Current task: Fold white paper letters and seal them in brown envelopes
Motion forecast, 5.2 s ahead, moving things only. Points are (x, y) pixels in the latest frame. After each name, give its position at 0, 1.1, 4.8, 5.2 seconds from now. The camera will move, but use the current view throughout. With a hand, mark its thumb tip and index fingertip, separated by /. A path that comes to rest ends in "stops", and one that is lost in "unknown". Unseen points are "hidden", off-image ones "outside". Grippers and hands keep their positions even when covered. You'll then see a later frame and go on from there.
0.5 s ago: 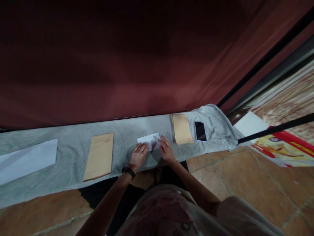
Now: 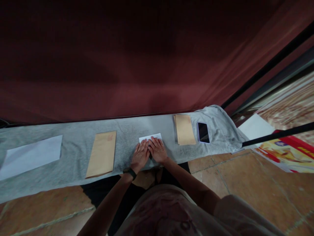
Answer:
left hand: (146, 152)/(148, 143) (151, 149)/(150, 140) (168, 172)/(166, 159) (160, 161)/(162, 161)

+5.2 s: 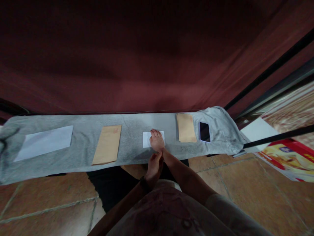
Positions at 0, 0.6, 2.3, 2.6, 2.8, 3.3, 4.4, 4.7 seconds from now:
brown envelope: (107, 144) (107, 144) (109, 143) (110, 139) (119, 138) (129, 142) (134, 147) (138, 149)
left hand: (161, 154)/(163, 154) (151, 145)/(147, 137) (111, 145)/(97, 143) (108, 144)/(104, 143) (119, 145)/(115, 143) (128, 148)/(124, 145) (140, 155)/(139, 138) (143, 157)/(145, 141)
right hand: (152, 138)/(150, 131) (156, 141)/(158, 133) (156, 145)/(155, 137) (151, 147)/(148, 141) (144, 146)/(143, 141) (142, 148)/(140, 146) (157, 142)/(154, 137) (154, 149)/(150, 150)

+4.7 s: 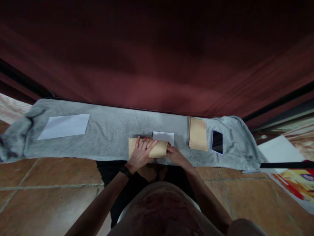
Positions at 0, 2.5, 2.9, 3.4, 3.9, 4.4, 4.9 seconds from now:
folded white paper letter: (163, 137) hidden (164, 140) (163, 140) (172, 137) (168, 142) (170, 142)
brown envelope: (149, 148) (143, 144) (136, 140) (136, 141) (134, 141) (136, 142) (140, 143)
left hand: (152, 156)/(156, 141) (144, 153)/(146, 135) (138, 149)/(140, 131) (138, 150)/(139, 132) (137, 151)/(137, 133) (139, 151)/(139, 133) (142, 152)/(144, 133)

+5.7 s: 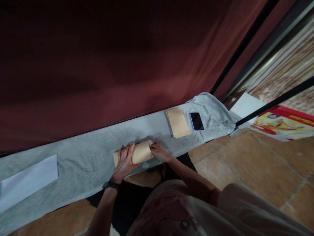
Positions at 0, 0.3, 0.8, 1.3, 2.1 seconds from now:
brown envelope: (134, 155) (134, 154) (134, 153) (139, 138) (138, 141)
left hand: (140, 162)/(134, 144) (141, 162)/(134, 144) (141, 161)/(135, 144) (132, 154)/(125, 149) (139, 157)/(134, 151)
right hand: (150, 150)/(149, 152) (151, 147)/(150, 151) (151, 147)/(152, 140) (153, 142)/(152, 141) (155, 147)/(152, 143)

